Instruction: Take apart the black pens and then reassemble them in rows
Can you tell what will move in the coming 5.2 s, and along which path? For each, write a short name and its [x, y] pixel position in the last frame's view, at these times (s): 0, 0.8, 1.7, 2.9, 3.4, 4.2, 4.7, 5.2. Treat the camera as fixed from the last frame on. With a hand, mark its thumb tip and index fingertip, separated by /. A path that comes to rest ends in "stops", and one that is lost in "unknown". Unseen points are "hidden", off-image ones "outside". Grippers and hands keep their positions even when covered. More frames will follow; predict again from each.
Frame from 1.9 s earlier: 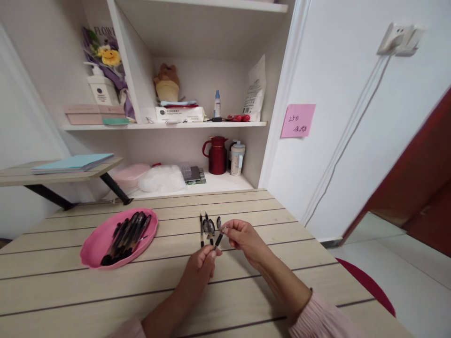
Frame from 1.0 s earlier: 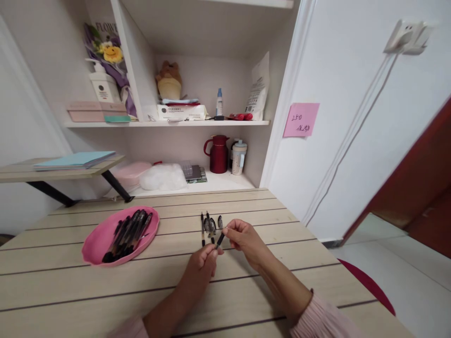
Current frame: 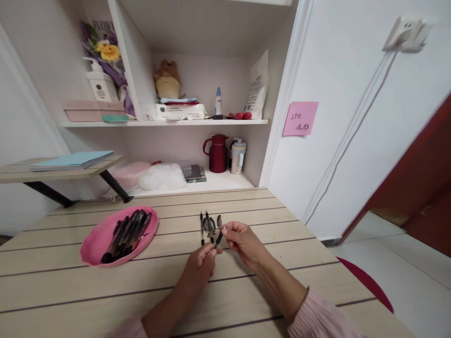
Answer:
black pen with clear barrel: [217, 242] [217, 242] [217, 242] [205, 234] [211, 238] stops
clear and black pen cap: [219, 221] [219, 221] [219, 221] [219, 222] [231, 214] [219, 225] [218, 228] [215, 228]
left hand: [218, 251]/[222, 254] [218, 251]/[222, 254] [217, 250]/[221, 255] [205, 241]/[208, 249] [213, 248]/[215, 257] [215, 249]/[217, 259] [214, 251]/[216, 258] [211, 253]/[213, 254]
right hand: [221, 230]/[224, 232] [221, 232]/[221, 231] [221, 232]/[221, 231] [221, 216]/[223, 213] [229, 213]/[230, 216] [216, 228]/[219, 227] [213, 233]/[215, 230] [219, 226]/[218, 226]

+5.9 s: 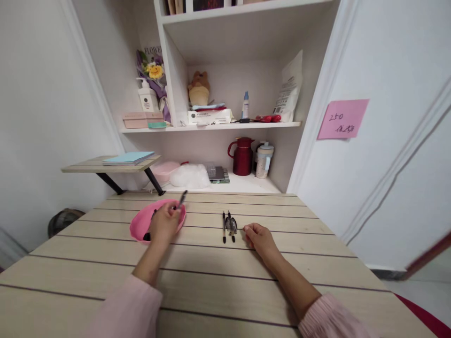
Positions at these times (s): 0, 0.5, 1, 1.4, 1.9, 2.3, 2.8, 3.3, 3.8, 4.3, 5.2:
black pen with clear barrel: [178, 206] [160, 212] hidden hidden hidden hidden hidden hidden hidden hidden hidden
black pen with clear barrel: [224, 227] [224, 227] [224, 227] [226, 224] [220, 221] [202, 228] [205, 226] [237, 236] [241, 236] stops
left hand: [181, 212]/[179, 207] [161, 211]/[160, 210] [228, 245]/[234, 243] [223, 245]/[228, 246] [220, 230]/[222, 230] [206, 229]/[208, 228] [210, 227]/[212, 230] [233, 245]/[235, 254] [234, 248]/[236, 256] stops
right hand: [245, 227]/[245, 233] [244, 228]/[243, 235] [239, 236]/[240, 242] [234, 238]/[237, 238] [227, 240]/[228, 241] [248, 228]/[245, 226] [241, 234]/[238, 226] [253, 220]/[253, 219] [246, 224]/[247, 226] [250, 225]/[244, 223] [247, 227]/[247, 227]

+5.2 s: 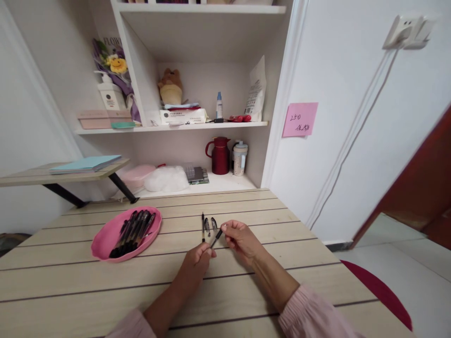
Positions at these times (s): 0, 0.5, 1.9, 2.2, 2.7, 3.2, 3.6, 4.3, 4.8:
black pen with clear barrel: [214, 240] [215, 239] [198, 231] [208, 234] [214, 236] [211, 238] [210, 238] [117, 227] [129, 226]
clear and black pen cap: [214, 223] [214, 223] [215, 219] [229, 214] [224, 217] [218, 225] [217, 226] [123, 216] hidden
left hand: [212, 252]/[215, 259] [212, 251]/[215, 259] [198, 239]/[202, 245] [206, 245]/[209, 254] [209, 247]/[212, 257] [209, 251]/[211, 257] [208, 249]/[212, 254] [119, 229]/[119, 230] [136, 224]/[133, 228]
right hand: [222, 228]/[224, 227] [222, 228]/[224, 228] [215, 224]/[216, 219] [227, 210]/[229, 214] [223, 215]/[224, 213] [215, 225]/[216, 225] [216, 224]/[215, 225] [223, 220]/[220, 228] [222, 223]/[219, 230]

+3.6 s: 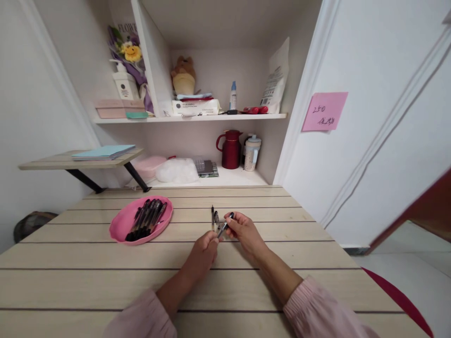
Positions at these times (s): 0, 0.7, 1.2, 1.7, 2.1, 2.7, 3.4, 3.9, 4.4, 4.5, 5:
black pen with clear barrel: [221, 230] [133, 212] [143, 212] hidden hidden hidden hidden hidden hidden hidden hidden
black pen with clear barrel: [213, 218] [213, 218] [213, 218] [213, 218] [213, 215] [201, 231] [223, 237] stops
clear and black pen cap: [229, 219] [138, 203] hidden hidden hidden hidden hidden hidden hidden hidden hidden
left hand: [219, 240]/[222, 246] [134, 215]/[134, 215] [149, 211]/[146, 214] [210, 235]/[211, 232] [213, 225]/[210, 218] [207, 233]/[207, 236] [218, 246]/[219, 252] stops
right hand: [227, 217]/[226, 218] [235, 214]/[230, 221] [233, 217]/[230, 223] [227, 228]/[226, 232] [228, 227]/[226, 230] [227, 232]/[224, 231] [235, 219]/[237, 219] [231, 222]/[232, 220] [231, 222]/[230, 227] stops

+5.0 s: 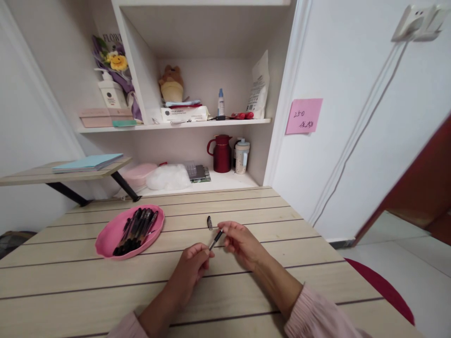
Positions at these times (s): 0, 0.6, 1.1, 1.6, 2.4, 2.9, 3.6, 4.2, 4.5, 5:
black pen with clear barrel: [214, 241] [215, 242] [214, 242] [196, 233] [204, 231] [203, 236] [201, 238] [188, 235] [181, 234] [138, 216]
clear and black pen cap: [209, 223] [209, 223] [209, 223] [209, 219] [214, 212] [209, 222] [209, 225] [197, 223] [191, 221] [143, 207]
left hand: [213, 251]/[214, 257] [213, 251]/[214, 258] [213, 251]/[214, 258] [197, 240]/[199, 245] [201, 242]/[204, 248] [201, 245]/[204, 250] [200, 248]/[200, 255] unknown
right hand: [223, 228]/[222, 230] [222, 229]/[223, 232] [222, 230]/[221, 230] [210, 221]/[212, 219] [212, 208]/[212, 210] [205, 223]/[207, 223] [203, 226]/[206, 227] [216, 242]/[217, 247] [218, 284]/[219, 295] [218, 287]/[212, 294]

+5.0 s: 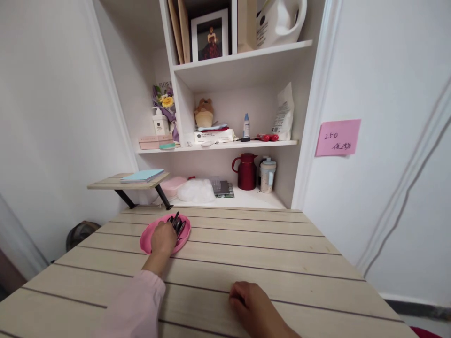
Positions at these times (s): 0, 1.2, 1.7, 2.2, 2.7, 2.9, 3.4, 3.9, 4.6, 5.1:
pink round tray of pens: [166, 234] [166, 234] [166, 234] [166, 234] [166, 234] [166, 234] [166, 234] [164, 237] [158, 266] [159, 265]
right hand: [237, 302]/[231, 308] [252, 274]/[252, 278] [261, 271]/[268, 277] [271, 218]/[278, 197] [275, 215]/[286, 194] [274, 215]/[284, 195] [259, 262]/[258, 267] [272, 301]/[263, 293] [274, 300]/[268, 299] [265, 309]/[261, 317]

